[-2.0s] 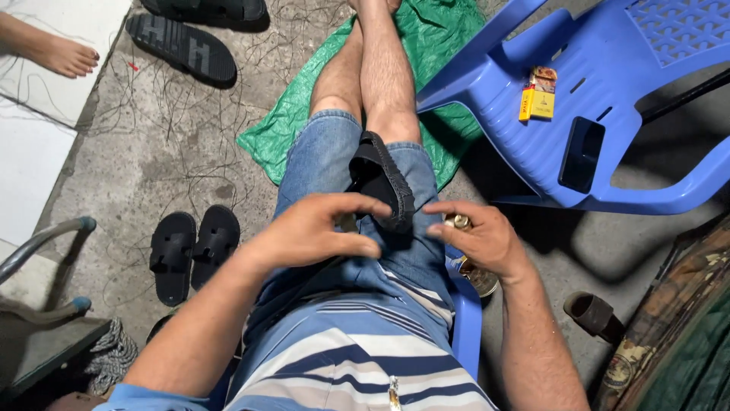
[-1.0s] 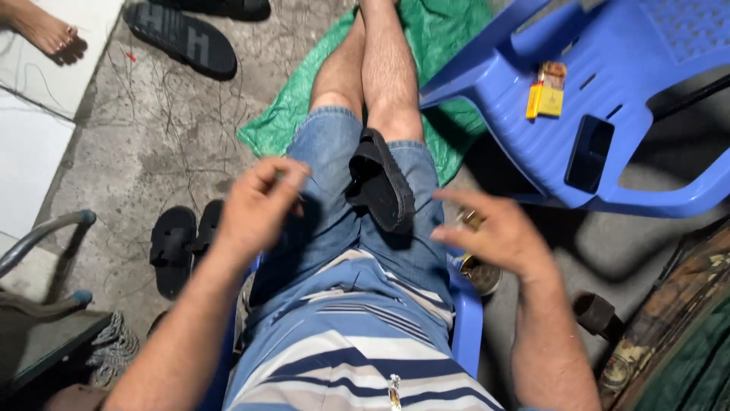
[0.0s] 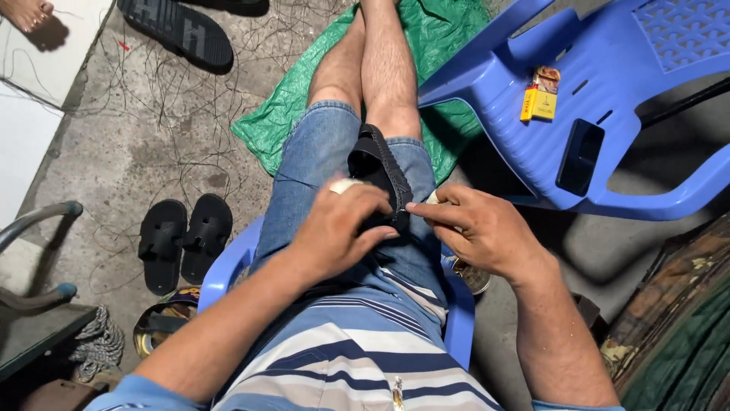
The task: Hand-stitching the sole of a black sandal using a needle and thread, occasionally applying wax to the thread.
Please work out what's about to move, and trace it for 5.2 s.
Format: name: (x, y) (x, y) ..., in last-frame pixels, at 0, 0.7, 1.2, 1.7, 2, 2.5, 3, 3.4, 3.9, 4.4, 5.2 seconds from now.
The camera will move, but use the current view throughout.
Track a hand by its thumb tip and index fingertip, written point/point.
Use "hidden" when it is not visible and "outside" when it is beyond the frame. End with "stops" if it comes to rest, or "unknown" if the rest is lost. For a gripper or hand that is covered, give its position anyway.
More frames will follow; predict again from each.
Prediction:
wooden-handled stitching awl: (440, 215) (442, 212) (436, 216) (434, 218) (443, 218) (457, 217) (452, 224) (463, 209) (454, 216) (447, 222) (444, 216)
left hand: (390, 228)/(388, 209) (416, 215)/(418, 211) (375, 223)/(375, 223) (398, 216)/(401, 198) (408, 206)/(422, 192) (392, 224)/(401, 184) (405, 206)/(407, 198) (387, 225)/(391, 187) (374, 199)/(377, 191) (364, 218)/(376, 210) (387, 199)/(393, 184)
right hand: (433, 223)/(412, 209) (442, 218)/(428, 207) (432, 224)/(421, 211) (422, 226)/(416, 211) (491, 250)/(466, 216) (429, 215)/(431, 204) (433, 232)/(433, 216) (442, 207)/(434, 214) (515, 162)/(498, 172) (433, 220)/(432, 195) (416, 212)/(413, 207)

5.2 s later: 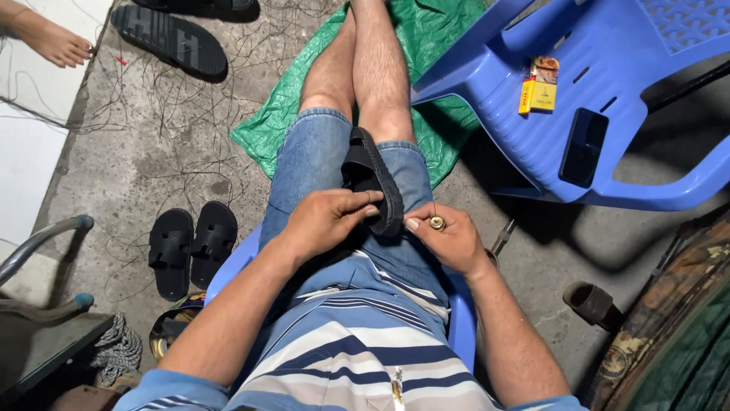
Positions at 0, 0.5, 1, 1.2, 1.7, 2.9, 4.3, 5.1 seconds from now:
wooden-handled stitching awl: (437, 223) (449, 213) (369, 202) (306, 193) (314, 211) (297, 198) (404, 226) (543, 208)
left hand: (377, 210)/(383, 194) (354, 190)/(314, 173) (387, 218)/(394, 200) (330, 203)/(330, 208) (334, 214)/(332, 223) (317, 206)/(317, 206) (390, 239)/(399, 224) (313, 205)/(314, 196)
right hand: (409, 220)/(405, 214) (455, 195)/(436, 174) (518, 148)/(526, 129) (571, 144)/(613, 134) (565, 138)/(613, 133) (579, 294)/(584, 298) (613, 381)/(607, 382) (589, 216)/(568, 200)

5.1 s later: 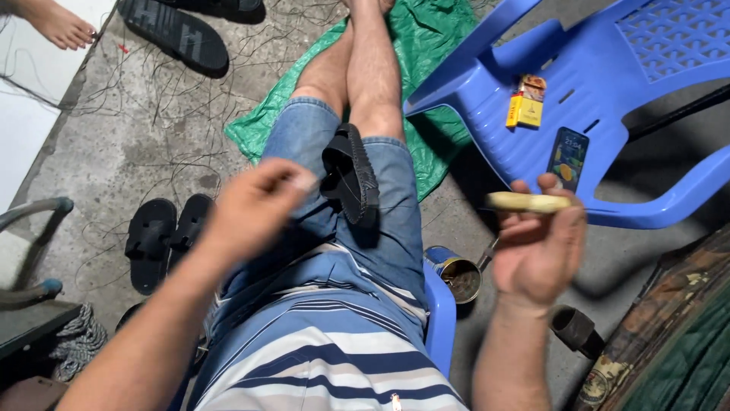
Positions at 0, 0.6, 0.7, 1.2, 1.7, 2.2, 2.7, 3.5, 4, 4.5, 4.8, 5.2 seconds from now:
black slide sandal: (350, 175) (351, 167) (347, 169) (354, 151) (341, 156) (341, 156) (338, 150) (341, 146) (342, 154) (345, 148) (342, 151) (342, 156)
wooden-handled stitching awl: (527, 203) (375, 171) (382, 182) (400, 157) (441, 173) (388, 206) (387, 207) (390, 204) (386, 211) (387, 211) (391, 211) (396, 212)
thin black thread: hidden hidden hidden hidden hidden (259, 194) (273, 204) (281, 208) hidden hidden hidden hidden
left hand: (300, 183)/(301, 175) (364, 236)/(354, 191) (367, 239)/(362, 202) (365, 207)/(363, 170) (259, 178)/(270, 163) (332, 224)/(331, 204) (349, 209)/(348, 204) (366, 207)/(366, 202) (324, 224)/(328, 220) (358, 216)/(364, 193) (355, 208)/(371, 197) (296, 198)/(307, 184)
right hand: (571, 212)/(552, 196) (345, 173)/(363, 141) (356, 184)/(364, 150) (372, 155)/(383, 135) (420, 182)/(413, 154) (381, 219)/(368, 200) (383, 214)/(368, 202) (387, 211)/(375, 195) (385, 225)/(372, 207) (381, 225)/(368, 205) (486, 222)/(470, 183) (391, 225)/(377, 209)

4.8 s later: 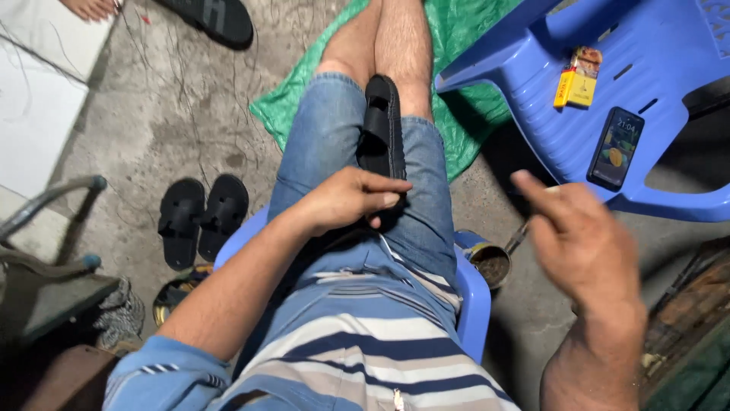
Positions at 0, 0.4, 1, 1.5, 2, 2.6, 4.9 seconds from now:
wooden-handled stitching awl: (433, 204) (439, 205) (426, 203) (425, 203) (415, 203) hidden (672, 194)
thin black thread: hidden hidden (303, 188) (302, 190) (296, 186) hidden (411, 203)
left hand: (395, 200)/(411, 187) (335, 189)/(346, 174) (387, 204)/(387, 198) (393, 204)/(396, 200) (386, 207)/(386, 202) (392, 197)/(400, 188) (356, 212)/(364, 198)
right hand: (537, 219)/(522, 176) (433, 219)/(419, 202) (424, 215)/(406, 198) (424, 222)/(409, 200) (409, 212)/(405, 197) (413, 213)/(402, 195) (677, 171)/(653, 167)

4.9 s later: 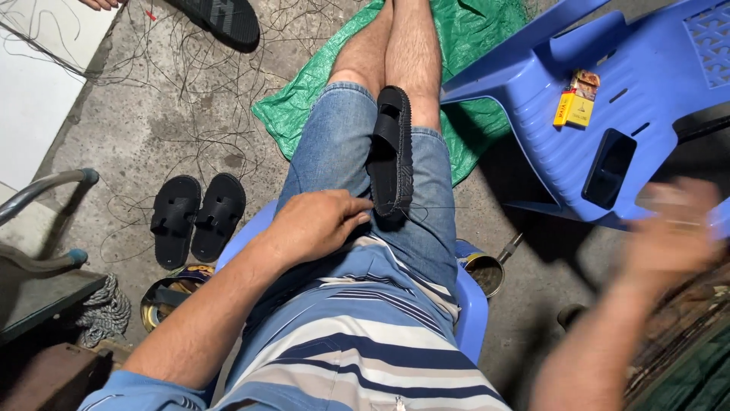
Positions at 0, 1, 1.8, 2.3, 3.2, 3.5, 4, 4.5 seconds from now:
wooden-handled stitching awl: (673, 217) (446, 214) (431, 210) (429, 209) (417, 230) stops
thin black thread: (417, 212) (417, 204) (309, 180) (310, 192) (296, 196) (301, 198) (305, 197) (299, 219)
left hand: (367, 219)/(374, 205) (389, 203)/(395, 189) (392, 221)/(395, 198) (393, 211)/(394, 207) (361, 240)/(365, 234) (382, 240)/(388, 218) (378, 240)/(382, 230) (385, 240)/(394, 235)
right hand: (679, 195)/(656, 191) (419, 215)/(415, 211) (425, 222)/(410, 204) (428, 219)/(408, 204) (415, 241)/(404, 226) (409, 238)/(401, 225) stops

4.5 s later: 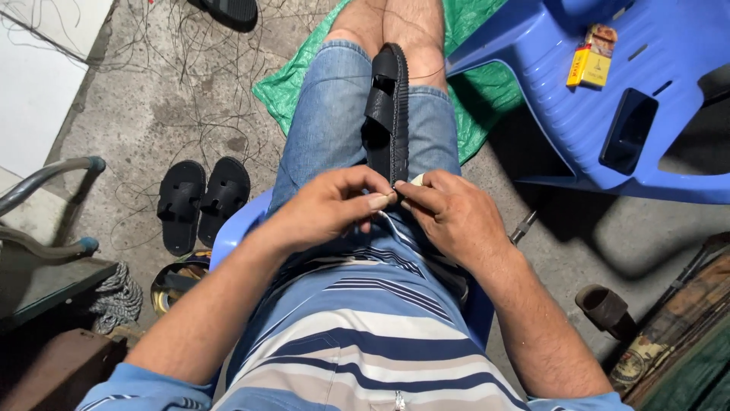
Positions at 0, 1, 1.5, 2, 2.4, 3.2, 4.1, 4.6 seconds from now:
wooden-handled stitching awl: (416, 196) (442, 198) (403, 202) (704, 178) (425, 187) (444, 190) (426, 184) (421, 186)
thin black thread: (292, 180) (302, 136) (311, 134) (324, 138) (393, 183) (408, 189) (295, 171) (299, 178)
left hand: (383, 200)/(392, 196) (378, 203)/(383, 152) (373, 198)/(374, 157) (358, 189)/(363, 186) (361, 198)/(360, 201) (380, 183)/(384, 158) (387, 193)/(384, 180) (388, 189)/(385, 185)
right hand: (406, 202)/(399, 187) (413, 198)/(413, 190) (381, 200)/(372, 185) (696, 160)/(714, 142) (405, 184)/(408, 178) (420, 195)/(420, 195) (422, 194)/(402, 180) (420, 198)/(398, 181)

